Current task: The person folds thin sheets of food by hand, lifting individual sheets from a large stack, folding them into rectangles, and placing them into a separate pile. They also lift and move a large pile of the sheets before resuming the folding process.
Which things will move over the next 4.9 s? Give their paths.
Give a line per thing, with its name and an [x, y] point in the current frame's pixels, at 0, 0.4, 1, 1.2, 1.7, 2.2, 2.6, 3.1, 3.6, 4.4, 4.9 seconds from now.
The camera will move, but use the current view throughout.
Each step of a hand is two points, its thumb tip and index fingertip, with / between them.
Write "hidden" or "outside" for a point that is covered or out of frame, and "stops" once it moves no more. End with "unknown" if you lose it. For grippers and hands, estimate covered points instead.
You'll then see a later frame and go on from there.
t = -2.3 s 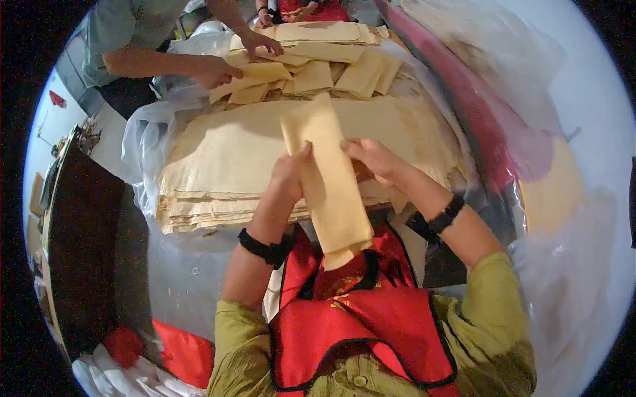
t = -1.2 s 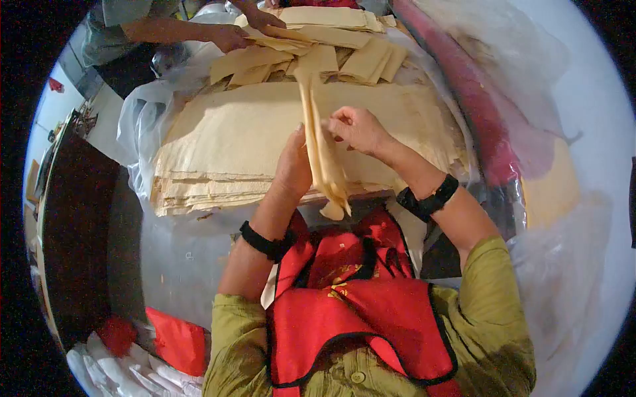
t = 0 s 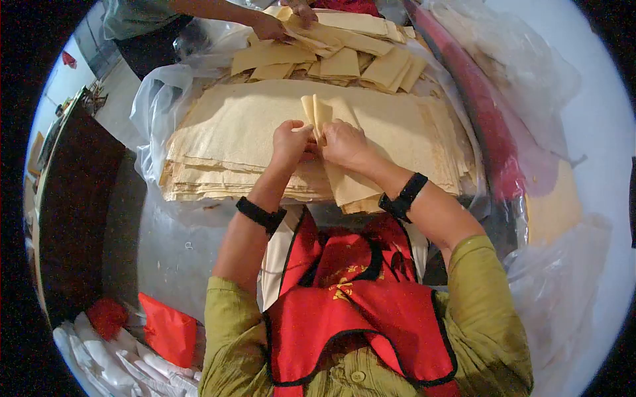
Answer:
thin pale yellow tofu sheet: [345, 164] [346, 163] [350, 171] [344, 172] [343, 159] [337, 128] [370, 73] [348, 100] [334, 96] [360, 58] [360, 58]
left hand: [311, 128]/[305, 125] [308, 125]/[309, 128] [319, 133]/[324, 122] [308, 140]/[311, 128] [312, 134]/[312, 123] [291, 121]/[295, 116] [275, 125]/[324, 115] [291, 110]/[333, 118] [299, 102]/[313, 106] [407, 194]/[413, 178] [423, 195]/[426, 181]
right hand: [327, 145]/[330, 136] [333, 141]/[331, 140] [330, 153]/[333, 147] [329, 163]/[332, 153] [351, 170]/[354, 137] [348, 116]/[350, 113] [365, 99]/[370, 92] [356, 120]/[353, 114] [362, 123]/[359, 118] [456, 148]/[451, 152] [458, 167]/[454, 168]

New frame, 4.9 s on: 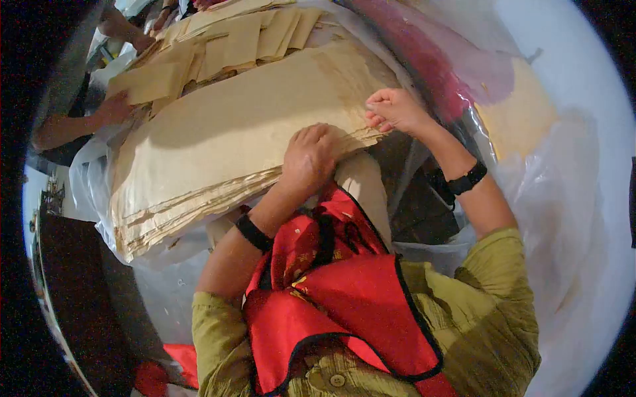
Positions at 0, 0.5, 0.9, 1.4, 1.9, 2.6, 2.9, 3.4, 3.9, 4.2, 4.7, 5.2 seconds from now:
thin pale yellow tofu sheet: [248, 121] [248, 121] [248, 121] [248, 121] [238, 118] [199, 144] [169, 152] [97, 135] [223, 110] [199, 120] [194, 116] [208, 129]
left hand: [336, 153]/[332, 136] [344, 134]/[338, 133] [341, 134]/[330, 124] [338, 131]/[334, 130] [274, 97]/[275, 105] [172, 180]/[173, 183] [101, 170]/[104, 170] unknown
right hand: [368, 105]/[368, 107] [373, 101]/[370, 101] [374, 102]/[373, 100] [377, 99]/[375, 96] [317, 115]/[321, 110] [236, 132]/[248, 131] [240, 127]/[250, 125] [161, 183]/[163, 128] [247, 85]/[245, 79] [268, 75]/[263, 73] [251, 81]/[245, 83] [321, 81]/[319, 87]

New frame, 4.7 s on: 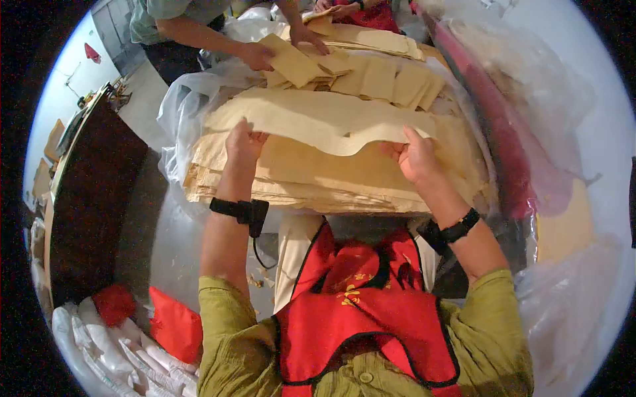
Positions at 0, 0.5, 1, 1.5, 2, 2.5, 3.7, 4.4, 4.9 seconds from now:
thin pale yellow tofu sheet: [330, 119] [334, 136] [352, 131] [351, 131] [352, 140] [368, 137] [378, 146] [351, 152] [341, 158]
left hand: [243, 116]/[249, 114] [228, 144]/[227, 140] [355, 170]/[357, 152] [315, 147]/[306, 137] [331, 150]/[326, 142] [396, 145]/[383, 123] [373, 143]/[369, 134] [338, 124]/[343, 129] [306, 109]/[312, 112]
right hand: [405, 125]/[396, 122] [440, 148]/[435, 152] [400, 156]/[402, 137] [360, 165]/[357, 154] [356, 168]/[361, 140] [370, 165]/[364, 151] [401, 149]/[410, 133] [375, 159]/[375, 165] [376, 179]/[372, 180]

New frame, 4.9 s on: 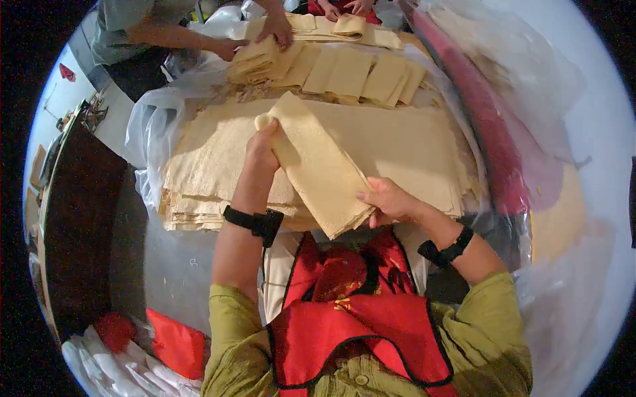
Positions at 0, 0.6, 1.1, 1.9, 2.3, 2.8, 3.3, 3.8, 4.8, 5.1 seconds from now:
thin pale yellow tofu sheet: [318, 164] [356, 71] stops
thin pale yellow tofu sheet: [363, 144] [363, 144] [363, 144] [290, 157] [331, 153] [347, 93] [324, 142] [293, 159] [273, 146] [263, 152]
left hand: [274, 119]/[281, 120] [221, 180]/[227, 179] [198, 197]/[199, 193] [189, 156]/[184, 156] [224, 156]/[221, 146] [221, 43]/[217, 30] [174, 143]/[175, 132] [175, 185]/[178, 177] [277, 199]/[279, 170] [270, 207]/[268, 185]
right hand: [355, 194]/[351, 193] [371, 124]/[368, 124] [364, 169]/[361, 159] [367, 176]/[366, 166] [364, 191]/[361, 177] [348, 180]/[359, 159] [418, 169]/[422, 155] [398, 132]/[412, 118] [286, 120]/[296, 98] [259, 126]/[266, 109]

